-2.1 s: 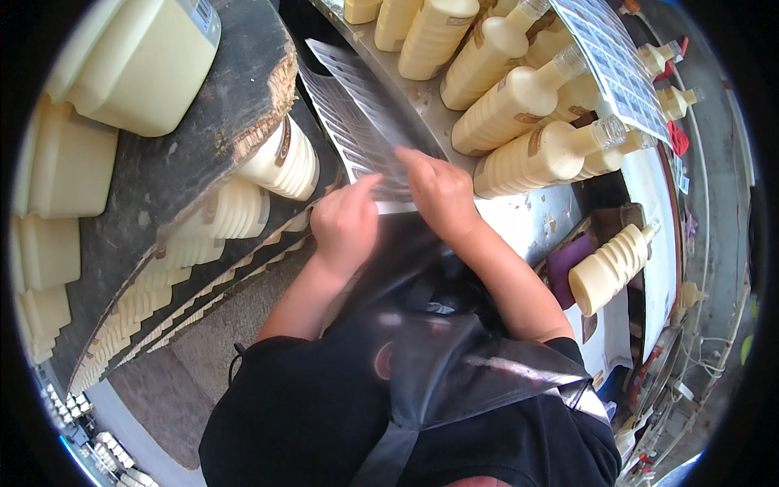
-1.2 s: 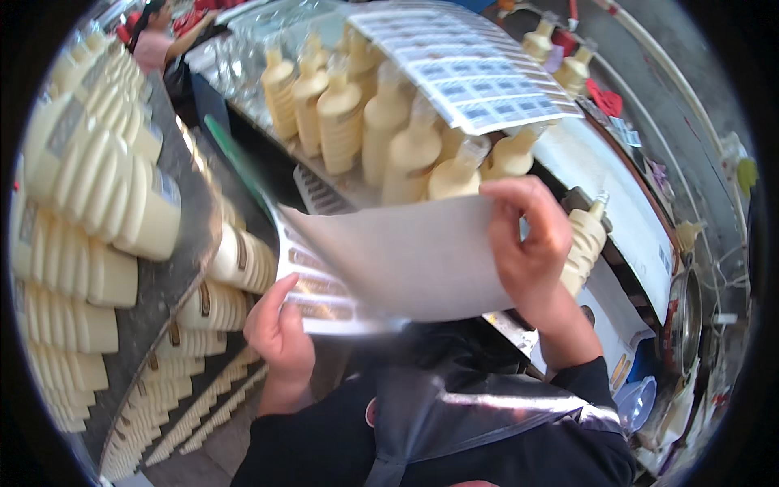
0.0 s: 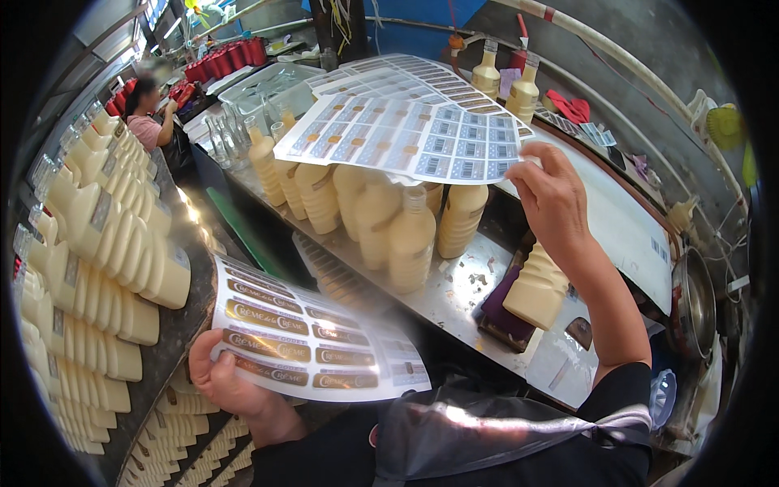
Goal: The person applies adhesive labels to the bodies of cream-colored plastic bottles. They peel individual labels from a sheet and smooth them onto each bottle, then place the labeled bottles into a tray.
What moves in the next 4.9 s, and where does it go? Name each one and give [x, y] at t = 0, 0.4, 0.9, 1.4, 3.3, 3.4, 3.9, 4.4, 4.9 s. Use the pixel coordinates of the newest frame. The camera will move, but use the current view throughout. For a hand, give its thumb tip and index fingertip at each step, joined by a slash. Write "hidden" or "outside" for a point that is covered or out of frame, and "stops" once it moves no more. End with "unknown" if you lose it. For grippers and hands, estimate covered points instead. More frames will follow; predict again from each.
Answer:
barcode label sheet: [402, 138] [406, 115] [417, 129] hidden [327, 156] [329, 183] [369, 226] [397, 140] [417, 93]
gold label sheet: [310, 341] [312, 322] [272, 222] [362, 124] [365, 254] [366, 270] [515, 200] [379, 235] [376, 244]
barcode label sheet: [383, 88] [383, 88] hidden hidden [346, 184] [347, 217] [367, 274] [396, 151] [411, 110]
gold label sheet: [456, 85] [456, 85] [456, 85] hidden [392, 72] [402, 79] [340, 83] stops
left hand: [222, 361]/[212, 328] [192, 357]/[169, 320] [128, 201]/[121, 148] [111, 158]/[210, 92] [281, 223]/[291, 205] [275, 221]/[291, 199] [315, 221]/[313, 198] [304, 219]/[321, 200] [299, 247]/[293, 222]
right hand: [518, 175]/[515, 168] [455, 176]/[441, 162] [422, 349]/[417, 212] [492, 100]/[479, 60] [458, 148]/[441, 120] [452, 191]/[436, 168] [435, 330]/[416, 314] [512, 185]/[506, 159] [547, 114]/[548, 96]

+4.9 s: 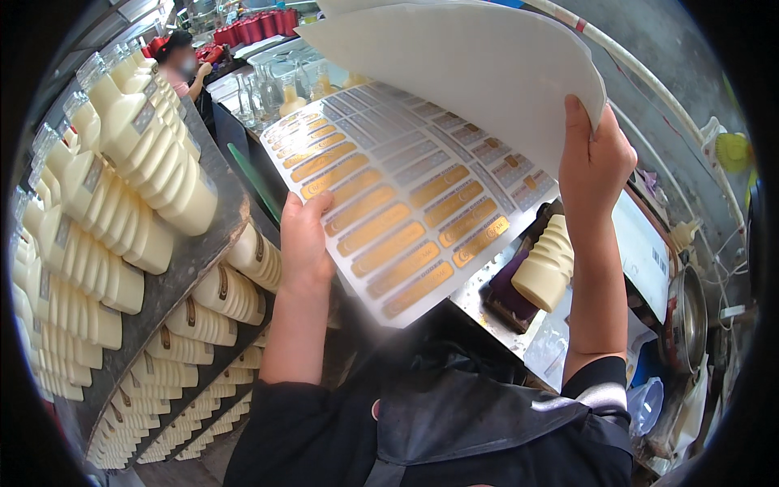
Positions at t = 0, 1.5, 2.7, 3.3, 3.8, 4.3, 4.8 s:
barcode label sheet: [469, 61] [434, 157] [466, 87] [476, 95] [442, 71] [442, 71] [431, 64]
gold label sheet: [402, 201] [536, 169] [529, 169] [521, 161] hidden hidden hidden
barcode label sheet: [463, 73] [405, 206] [418, 193] [411, 191] [401, 182] [400, 178] [401, 174]
gold label sheet: [392, 44] [392, 44] [392, 44] [392, 44] [392, 44] [392, 44] [409, 47]
left hand: [328, 193]/[324, 171] [321, 164]/[353, 144] [353, 164]/[355, 144] [357, 174]/[355, 153] [364, 173]/[359, 150] [373, 171]/[365, 145] [383, 172]/[371, 145]
right hand: [573, 97]/[574, 84] [456, 269]/[445, 238] [519, 57]/[513, 45] [518, 93]/[514, 81] [405, 112]/[434, 109] [400, 110]/[423, 110] [395, 111]/[411, 101]

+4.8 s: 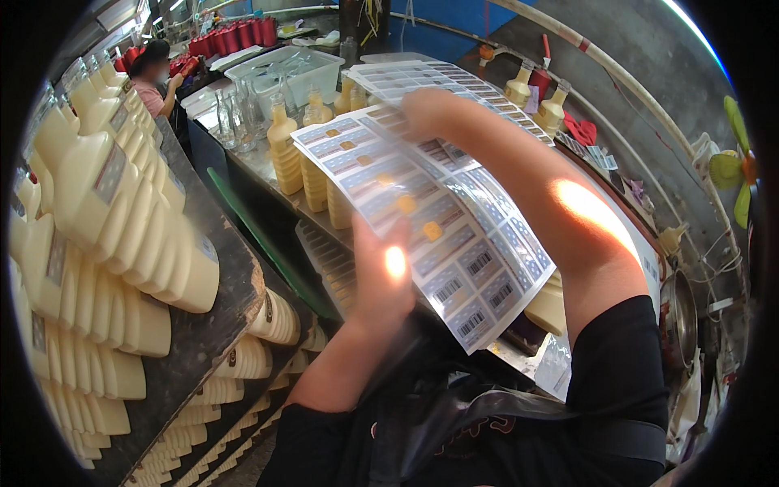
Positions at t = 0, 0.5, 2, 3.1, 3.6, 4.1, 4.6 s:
barcode label sheet: [444, 88] [400, 147] [509, 229] [656, 213] [636, 213] [620, 215] [652, 200]
gold label sheet: hidden [565, 209] [594, 203] hidden hidden hidden hidden
barcode label sheet: [426, 219] [451, 272] [480, 236] [654, 217] [637, 216] [624, 218] [662, 207]
gold label sheet: [444, 75] [453, 131] [635, 208] [722, 216] [700, 198] [690, 199] [739, 223]
left hand: [408, 219]/[389, 185] [377, 208]/[392, 177] [405, 229]/[397, 210] [551, 154]/[549, 132] [590, 163]/[588, 145] [577, 174]/[578, 159] [594, 139]/[561, 105]
right hand: [402, 137]/[417, 125] [468, 223]/[441, 184] [570, 248]/[554, 235] [702, 262]/[699, 253] [674, 259]/[674, 252] [658, 262]/[657, 253] [696, 262]/[693, 256]

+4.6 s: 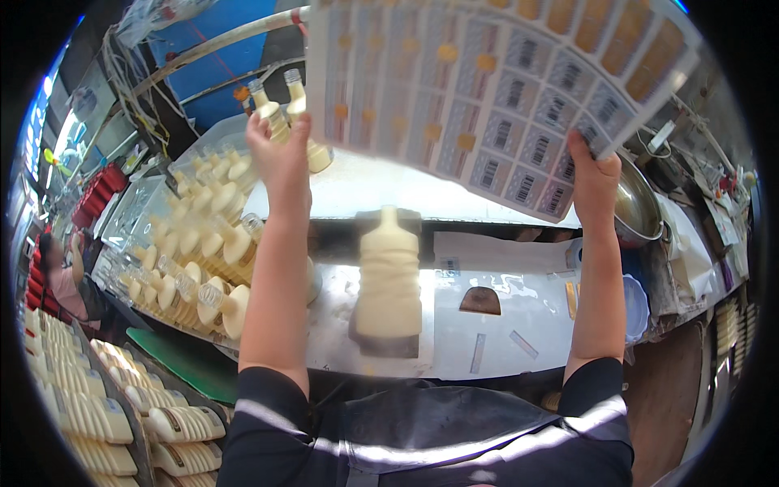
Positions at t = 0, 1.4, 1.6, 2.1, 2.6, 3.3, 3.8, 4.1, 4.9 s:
barcode label sheet: [469, 103] [146, 153] [156, 143] [215, 131] [235, 141] stops
barcode label sheet: [469, 107] [143, 157] [156, 145] [215, 131] hidden hidden hidden hidden hidden
gold label sheet: [596, 30] [157, 131] [172, 132] hidden hidden hidden hidden hidden hidden
brown scraper: [480, 301] [480, 301] [480, 301] [480, 301] [480, 301] [485, 296] [488, 309] [480, 297] [464, 287]
left hand: [313, 119]/[275, 113] [140, 182]/[134, 164] [152, 157]/[153, 144] [182, 115]/[183, 128] [163, 95]/[164, 103] [140, 57]/[151, 46] [221, 141]/[224, 143] [222, 134]/[226, 131] [249, 172]/[246, 176]
right hand: [569, 133]/[562, 128] [476, 202]/[461, 200] [483, 201]/[471, 199] [520, 218]/[512, 218] [484, 244]/[477, 240] [471, 332]/[468, 308] [488, 316]/[487, 295] [483, 299]/[486, 284] [462, 287]/[477, 277]

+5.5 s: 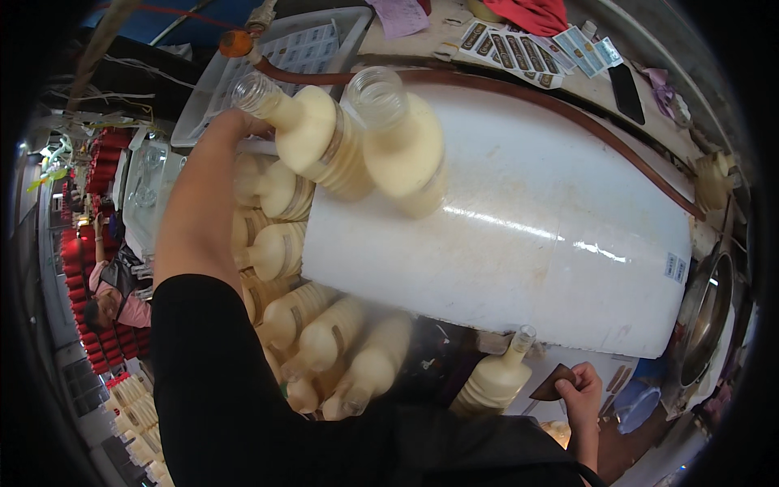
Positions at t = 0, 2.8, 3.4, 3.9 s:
brown scraper: [554, 384] [582, 380] [500, 404] [520, 429]
cream ribbed bottle: [494, 381] [494, 381] [489, 362] [476, 354]
right hand: [556, 382]/[569, 381] [600, 394]/[604, 369] [503, 384]/[506, 358] [535, 406]/[530, 405]

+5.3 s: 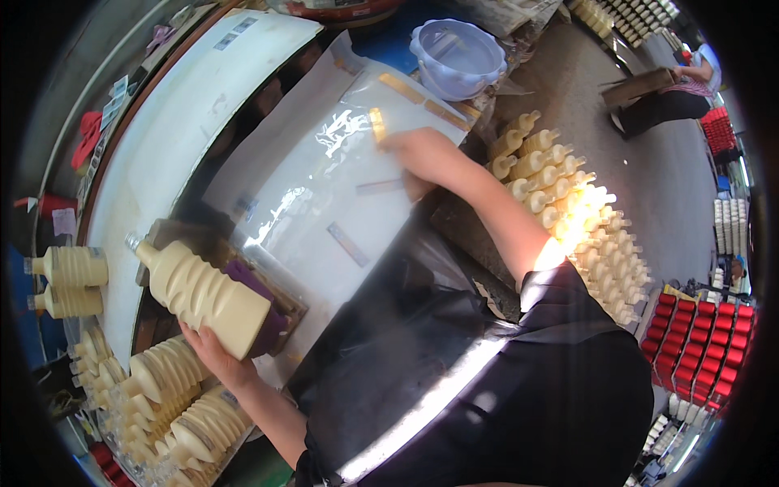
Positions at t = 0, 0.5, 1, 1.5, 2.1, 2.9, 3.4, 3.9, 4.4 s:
brown scraper: [416, 186] [420, 150] [449, 183] [451, 200] [464, 187] [474, 178] [418, 274] [418, 280] [319, 344]
cream ribbed bottle: [207, 296] [209, 297] [210, 296] [206, 296] [211, 294] [222, 283] [216, 290] [202, 294] [202, 294]
gold label strip: [379, 128] [385, 124] [397, 145] [398, 152] [415, 157] [435, 148] [407, 164] stops
grey-blue label strip: [348, 245] [348, 245] [348, 245] [348, 245] [348, 245] [348, 245] [348, 245] [358, 251] [236, 311]
left hand: [201, 326]/[183, 302] [200, 328]/[185, 309] [201, 328]/[185, 306] [198, 327]/[182, 305] [205, 322]/[189, 301] [224, 313]/[194, 297] [208, 320]/[188, 301] [220, 334]/[191, 333] [243, 308]/[224, 304]
right hand: [403, 148]/[386, 143] [404, 118]/[383, 110] [437, 142]/[422, 128] [443, 159]/[427, 146] [446, 153]/[459, 165] [456, 146]/[467, 162] [395, 237]/[385, 227] [382, 257]/[370, 250] [263, 307]/[238, 304]

